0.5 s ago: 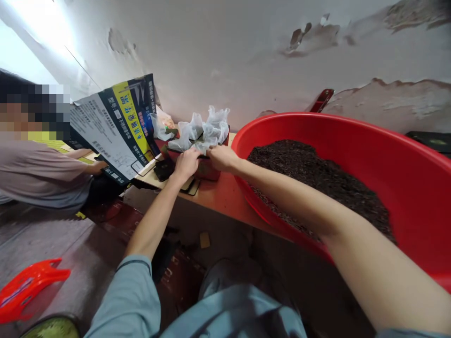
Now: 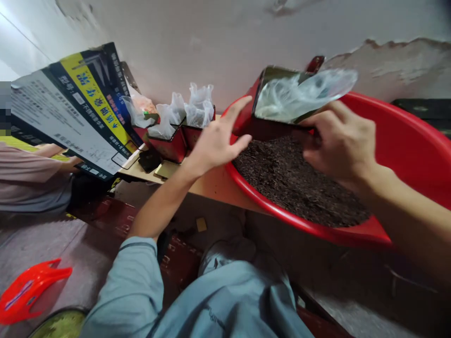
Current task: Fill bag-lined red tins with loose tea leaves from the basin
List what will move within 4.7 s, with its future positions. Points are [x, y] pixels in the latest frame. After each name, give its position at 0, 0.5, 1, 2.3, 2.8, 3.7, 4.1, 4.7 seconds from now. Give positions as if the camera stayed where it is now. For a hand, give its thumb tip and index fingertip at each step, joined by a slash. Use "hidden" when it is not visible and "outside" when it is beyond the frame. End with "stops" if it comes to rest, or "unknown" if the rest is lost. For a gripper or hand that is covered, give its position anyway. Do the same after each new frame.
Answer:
red tea tin with bag liner: [282, 108] [311, 162] [303, 163] [303, 163] [303, 163] [303, 163] [306, 164] [309, 147]
stack of black and gold tin lids: [164, 172] [164, 172] [166, 173] [158, 165] [346, 76] [271, 126] [262, 141] [252, 132]
left hand: [246, 138]/[252, 105] [283, 196]/[298, 184] [159, 162]/[142, 157] [152, 169]/[147, 167] [327, 126]/[297, 95] [275, 126]/[261, 121] [257, 140]/[256, 125] [297, 110]/[303, 102]
right hand: [294, 130]/[295, 126] [318, 169]/[333, 192] [167, 184]/[170, 166] [168, 174]/[172, 168] [327, 117]/[293, 111] [274, 134]/[275, 130] [332, 172]/[317, 147] [352, 132]/[344, 137]

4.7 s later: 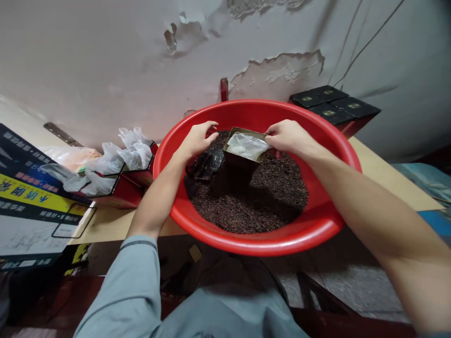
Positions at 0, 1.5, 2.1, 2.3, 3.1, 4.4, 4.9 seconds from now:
red tea tin with bag liner: [243, 158] [261, 164] [258, 155] [260, 157] [258, 153] [256, 163] [263, 175]
left hand: [216, 136]/[219, 127] [260, 157]/[252, 159] [251, 135]/[242, 139] [237, 142]/[252, 136] unknown
right hand: [262, 142]/[260, 145] [291, 148]/[295, 151] [294, 139]/[283, 142] [294, 148]/[284, 141] [278, 158]/[265, 136] [254, 155]/[252, 161] unknown

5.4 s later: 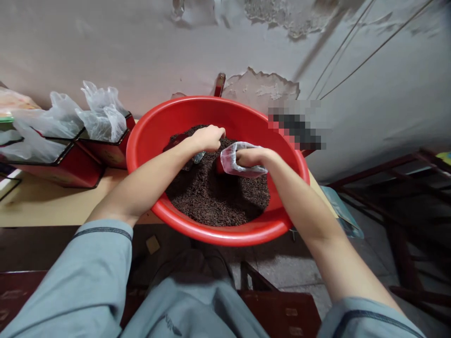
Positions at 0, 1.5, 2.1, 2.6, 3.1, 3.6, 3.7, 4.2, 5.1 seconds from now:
left hand: [216, 143]/[223, 138] [217, 200]/[222, 180] [210, 205]/[220, 182] [212, 207]/[223, 187] [213, 186]/[224, 171] [245, 145]/[260, 129] [248, 142]/[263, 128] [256, 134]/[268, 130] [257, 127]/[269, 125]

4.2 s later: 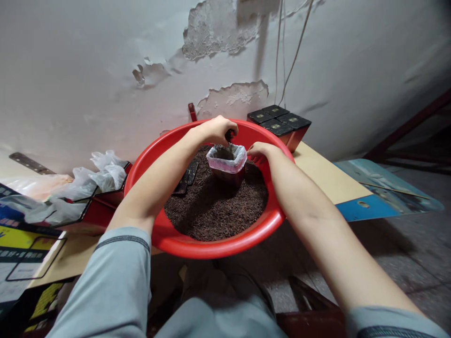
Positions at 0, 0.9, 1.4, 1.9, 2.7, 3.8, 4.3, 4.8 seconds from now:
left hand: [224, 145]/[236, 137] [225, 138]/[237, 131] [240, 204]/[247, 183] [239, 234]/[246, 201] [226, 218]/[236, 199] [203, 179]/[217, 163] [221, 149]/[234, 136] [224, 140]/[222, 130]
right hand: [241, 157]/[249, 159] [240, 159]/[247, 158] [243, 157]/[248, 159] [238, 162]/[245, 162] [244, 164]/[247, 165] [241, 164]/[246, 165] [240, 164]/[242, 164] [238, 162]/[240, 162]

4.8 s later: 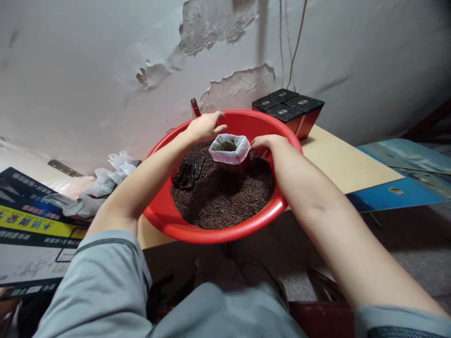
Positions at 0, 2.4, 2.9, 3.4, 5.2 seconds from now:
left hand: [224, 131]/[223, 122] [208, 171]/[219, 158] [224, 138]/[233, 125] [227, 125]/[233, 111] [203, 195]/[206, 195]

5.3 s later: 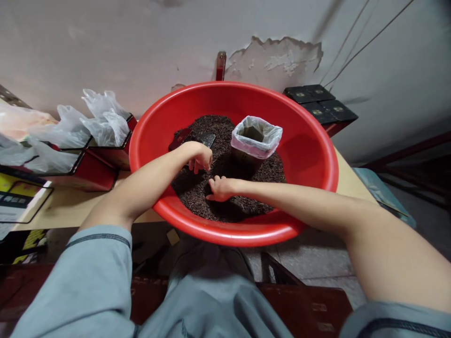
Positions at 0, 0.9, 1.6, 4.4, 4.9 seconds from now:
left hand: [209, 174]/[209, 175] [212, 162]/[210, 159] [207, 158]/[209, 157] [211, 211]/[215, 206] [220, 148]/[225, 139]

